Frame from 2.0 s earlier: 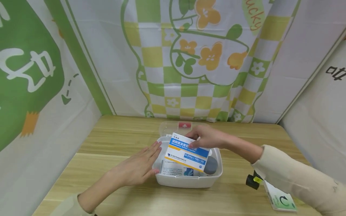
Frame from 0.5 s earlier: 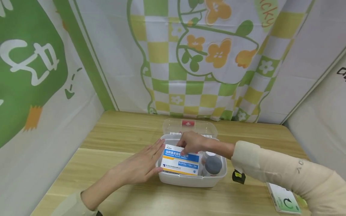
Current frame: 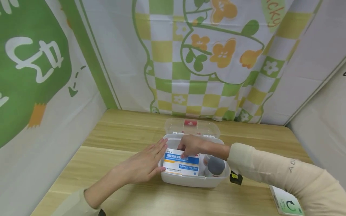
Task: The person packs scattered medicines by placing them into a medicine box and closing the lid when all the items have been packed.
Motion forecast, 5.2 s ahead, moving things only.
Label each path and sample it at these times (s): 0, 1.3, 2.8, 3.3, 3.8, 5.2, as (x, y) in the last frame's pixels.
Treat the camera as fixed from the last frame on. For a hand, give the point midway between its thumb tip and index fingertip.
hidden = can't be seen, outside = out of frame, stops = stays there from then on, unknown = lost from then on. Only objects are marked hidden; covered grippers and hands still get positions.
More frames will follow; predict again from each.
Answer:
white and green medicine carton: (287, 200) (287, 200) (287, 200) (287, 200) (287, 200) (284, 193)
right hand: (174, 154) (181, 148) (229, 153) (245, 161) (255, 168) (275, 186)

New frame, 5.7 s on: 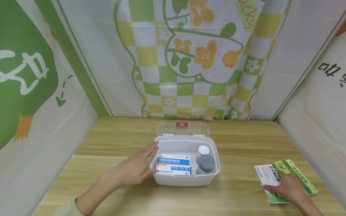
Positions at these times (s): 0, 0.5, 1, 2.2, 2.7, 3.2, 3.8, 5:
white and green medicine carton: (272, 183) (273, 183) hidden (267, 178) (264, 176) (260, 173) (253, 168) (231, 160)

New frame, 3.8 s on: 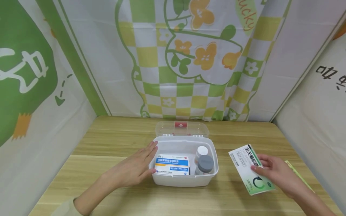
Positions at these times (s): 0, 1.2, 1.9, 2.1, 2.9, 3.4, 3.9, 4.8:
white and green medicine carton: (251, 169) (230, 161) (216, 156) (212, 155) (194, 149) (185, 149) (178, 155) (171, 162)
right hand: (244, 161) (222, 152) (209, 148) (205, 146) (188, 141) (179, 142) (171, 149) (164, 157)

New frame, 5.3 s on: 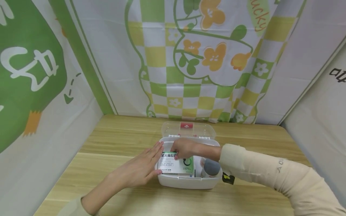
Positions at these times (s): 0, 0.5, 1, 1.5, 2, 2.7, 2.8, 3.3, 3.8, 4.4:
yellow-green medicine carton: (311, 181) (311, 181) (311, 181) (311, 181) (311, 181) (311, 181) (311, 181) (311, 181) (311, 181) (307, 187)
right hand: (168, 156) (171, 154) (182, 149) (191, 145) (204, 145) (228, 153) (231, 155) (244, 162) (261, 167) (286, 171)

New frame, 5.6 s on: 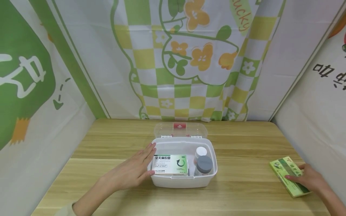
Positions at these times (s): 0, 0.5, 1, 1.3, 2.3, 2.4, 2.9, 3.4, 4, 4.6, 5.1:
yellow-green medicine carton: hidden hidden (284, 171) (279, 170) (262, 167) (260, 167) (251, 165) (240, 165) (220, 164) (203, 158) (188, 152)

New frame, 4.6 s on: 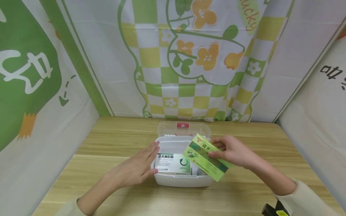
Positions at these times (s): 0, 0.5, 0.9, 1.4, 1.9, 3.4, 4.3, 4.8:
yellow-green medicine carton: (208, 157) (192, 152) (180, 154) (178, 160) (174, 162) stops
right hand: (202, 150) (186, 146) (174, 148) (170, 153) (167, 155) (207, 127) (204, 130) (204, 127)

